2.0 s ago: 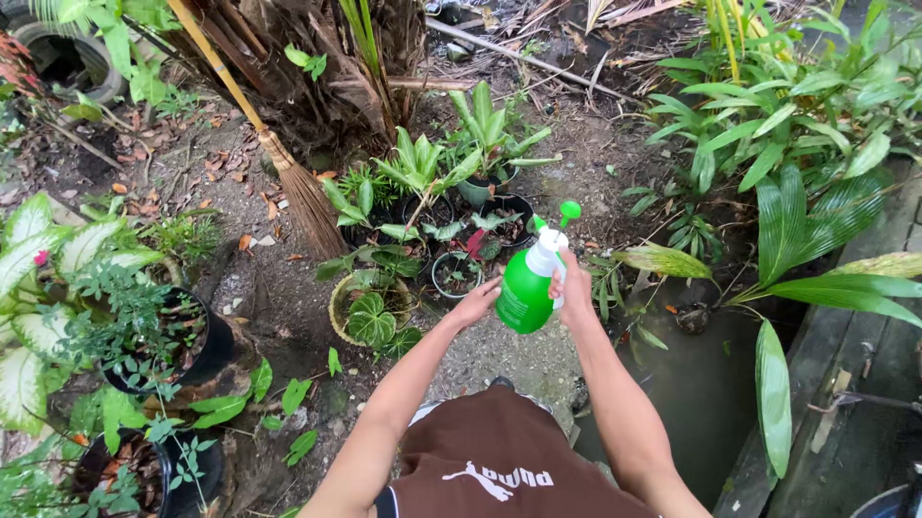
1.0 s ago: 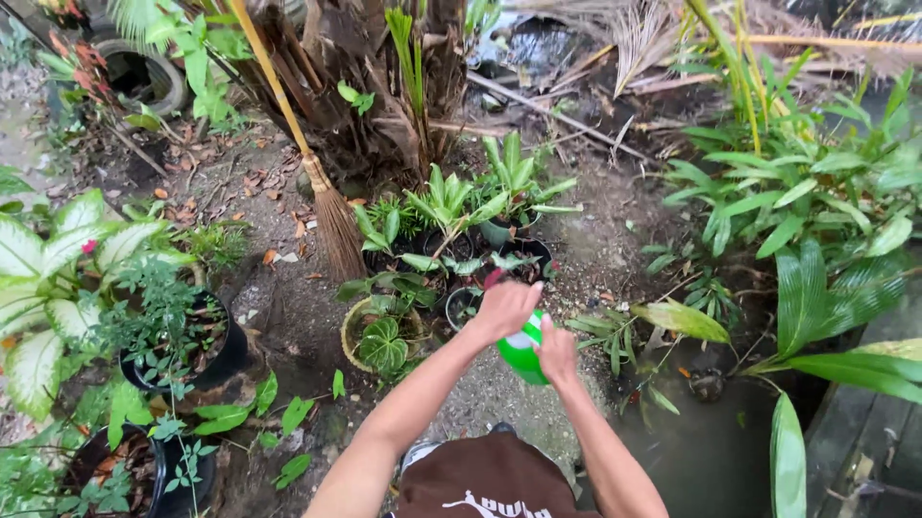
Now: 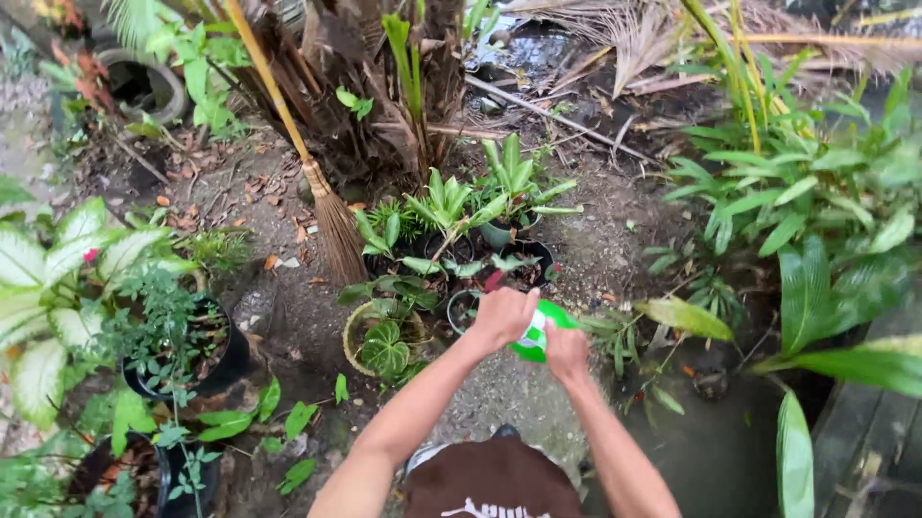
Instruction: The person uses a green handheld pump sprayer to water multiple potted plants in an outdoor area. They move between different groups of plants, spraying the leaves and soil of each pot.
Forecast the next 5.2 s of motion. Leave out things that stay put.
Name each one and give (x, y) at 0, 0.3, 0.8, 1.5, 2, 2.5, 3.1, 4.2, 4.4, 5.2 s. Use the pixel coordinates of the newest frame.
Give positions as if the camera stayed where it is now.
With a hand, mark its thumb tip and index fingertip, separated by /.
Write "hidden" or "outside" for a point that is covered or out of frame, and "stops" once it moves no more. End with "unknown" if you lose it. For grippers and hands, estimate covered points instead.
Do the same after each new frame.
green handheld pump sprayer: (539, 334) (547, 342) (540, 344) (535, 341) (527, 333) (518, 328) (506, 339) (510, 351) (517, 330) (505, 334)
left hand: (537, 295)/(519, 319) (506, 246)/(495, 275) (502, 244)/(492, 273) (520, 242)/(510, 271) (519, 212)/(505, 244) (522, 208)/(524, 210) (502, 221)/(507, 207) (495, 239)/(505, 221) (481, 262)/(487, 257) (495, 269)/(499, 273)
right hand: (549, 321)/(549, 348) (556, 316)/(560, 344) (548, 318)/(554, 346) (555, 322)/(552, 347) (548, 306)/(540, 332) (536, 305)/(531, 325) (526, 320)/(518, 329) (536, 331)/(528, 348) (550, 316)/(538, 328) (532, 320)/(522, 334)

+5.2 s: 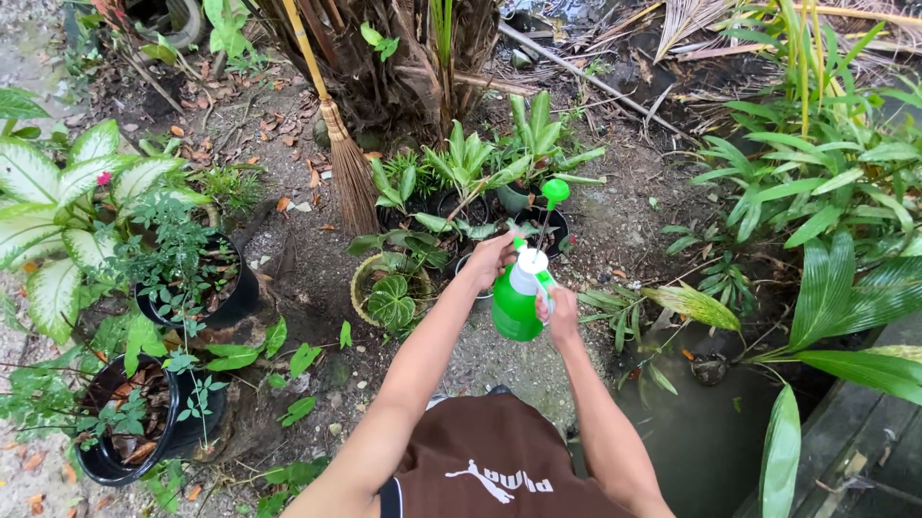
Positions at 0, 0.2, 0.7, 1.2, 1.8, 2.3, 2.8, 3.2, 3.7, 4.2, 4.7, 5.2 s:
green handheld pump sprayer: (520, 298) (519, 301) (571, 286) (542, 295) (542, 298) (539, 302) (542, 307) (539, 310) (542, 307) (544, 308) (549, 320) (549, 322)
left hand: (516, 231)/(520, 236) (515, 232)/(521, 238) (507, 231)/(518, 232) (539, 230)/(545, 227) (545, 236)/(540, 238) (543, 241)/(535, 244) (551, 244)/(544, 249) (547, 246)/(541, 250) (548, 241)/(544, 247) (553, 244)/(550, 247) (555, 257)/(551, 260) (556, 259)/(553, 264)
right hand: (549, 286)/(538, 299) (547, 290)/(537, 302) (618, 273)/(601, 285) (585, 278)/(574, 299) (570, 289)/(561, 309) (564, 297)/(553, 312) (567, 303)/(556, 314) (567, 303)/(556, 314) (570, 301)/(558, 312) (576, 303)/(565, 312) (574, 316)/(564, 324) (575, 319)/(565, 325)

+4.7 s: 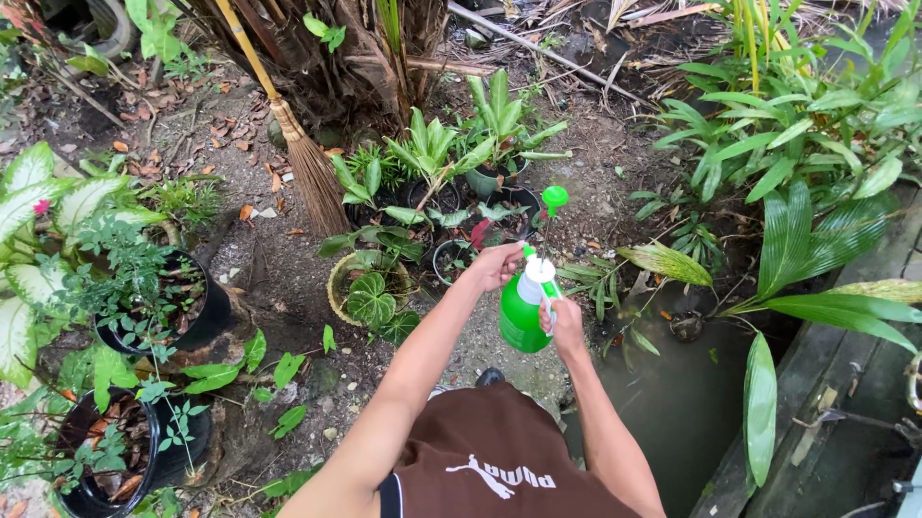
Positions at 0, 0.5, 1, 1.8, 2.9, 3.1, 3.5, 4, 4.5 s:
green handheld pump sprayer: (527, 307) (528, 309) (532, 302) (513, 251) (445, 159) (434, 159) (430, 152) (374, 173) (356, 200)
left hand: (526, 243)/(523, 246) (528, 245)/(526, 250) (526, 238)/(527, 240) (445, 157)/(464, 162) (356, 200)/(362, 196) (363, 215)/(363, 213) (368, 201)/(368, 200) (362, 273)/(362, 270) (315, 264)/(308, 263)
right hand: (551, 300)/(542, 309) (552, 304)/(544, 310) (559, 295)/(550, 301) (541, 234)/(534, 245) (443, 117)/(450, 144) (433, 118)/(443, 141) (417, 124)/(429, 141) (357, 149)/(363, 159) (336, 172)/(344, 184)

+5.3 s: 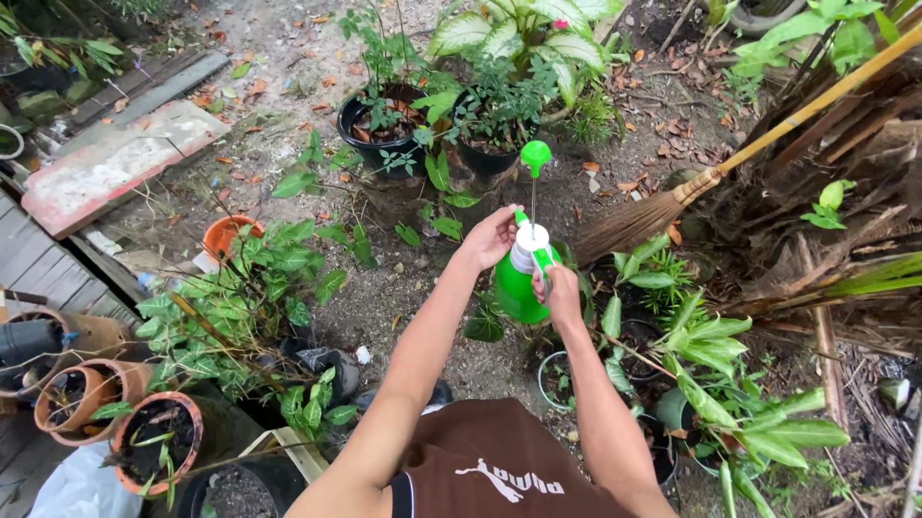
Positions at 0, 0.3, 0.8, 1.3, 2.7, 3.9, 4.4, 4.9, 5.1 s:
green handheld pump sprayer: (523, 279) (497, 281) (464, 282) (442, 286) (460, 262) (501, 216) (513, 215) (524, 211) (527, 211)
left hand: (516, 206)/(520, 210) (498, 204)/(501, 212) (465, 210)/(468, 217) (440, 216)/(443, 223) (411, 218)/(421, 218) (473, 212)/(487, 233) (487, 204)/(503, 226) (500, 196)/(511, 221) (504, 197)/(514, 222)
right hand: (547, 267)/(536, 278) (521, 265)/(510, 274) (482, 263)/(473, 275) (459, 268)/(450, 277) (489, 236)/(472, 247) (536, 186)/(518, 198) (546, 189)/(525, 207) (554, 201)/(541, 206) (560, 198)/(545, 205)

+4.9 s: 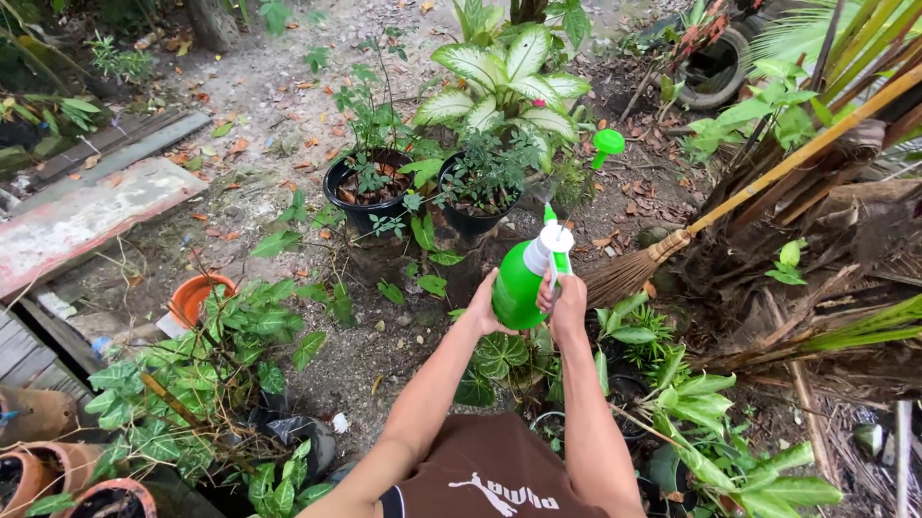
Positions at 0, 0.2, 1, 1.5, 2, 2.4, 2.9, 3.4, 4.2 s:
green handheld pump sprayer: (524, 281) (528, 281) (517, 278) (519, 279) (513, 275) (511, 279) (520, 284) (518, 288) (491, 282)
left hand: (500, 266)/(509, 288) (504, 267)/(512, 289) (486, 266)/(496, 285) (492, 266)/(503, 286) (485, 263)/(499, 282) (482, 269)/(495, 286) (493, 274)/(506, 290) (492, 279)/(503, 296) (462, 275)/(474, 292)
right hand: (556, 274)/(545, 278) (563, 271)/(548, 277) (565, 255)/(541, 276) (551, 267)/(537, 275) (539, 270)/(523, 266) (536, 269)/(521, 268) (547, 274)/(533, 273) (547, 280)/(534, 282) (522, 275)/(512, 283)

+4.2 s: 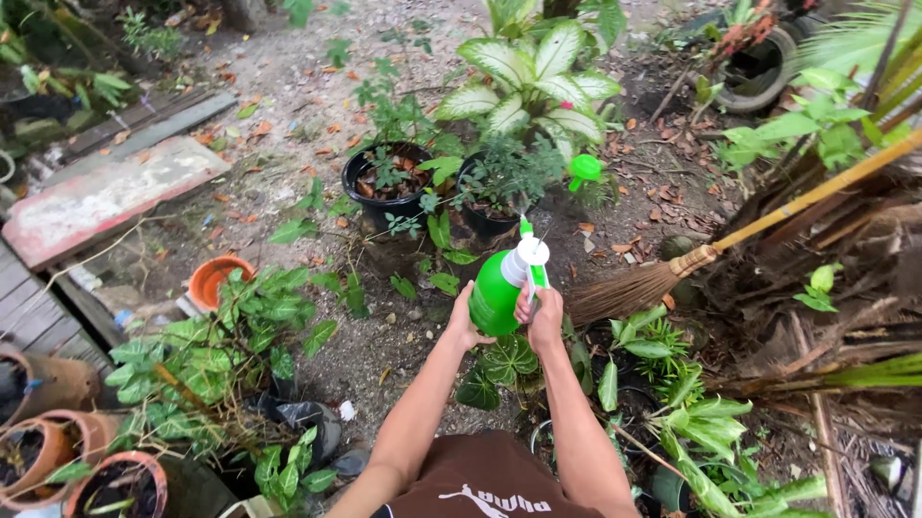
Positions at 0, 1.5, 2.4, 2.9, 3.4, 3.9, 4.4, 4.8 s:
green handheld pump sprayer: (503, 289) (504, 298) (563, 273) (559, 283) (545, 282) (538, 284) (532, 282) (536, 293)
left hand: (474, 279)/(485, 296) (472, 294)/(481, 304) (524, 288)/(532, 292) (519, 296)/(521, 301) (512, 298)/(517, 302) (505, 294)/(508, 302) (499, 297)/(503, 303) (481, 266)/(483, 278)
right hand: (535, 286)/(524, 293) (540, 280)/(528, 285) (606, 247)/(592, 263) (602, 256)/(588, 264) (572, 267)/(560, 271) (549, 269)/(536, 259) (557, 262)/(541, 268) (574, 262)/(551, 283)

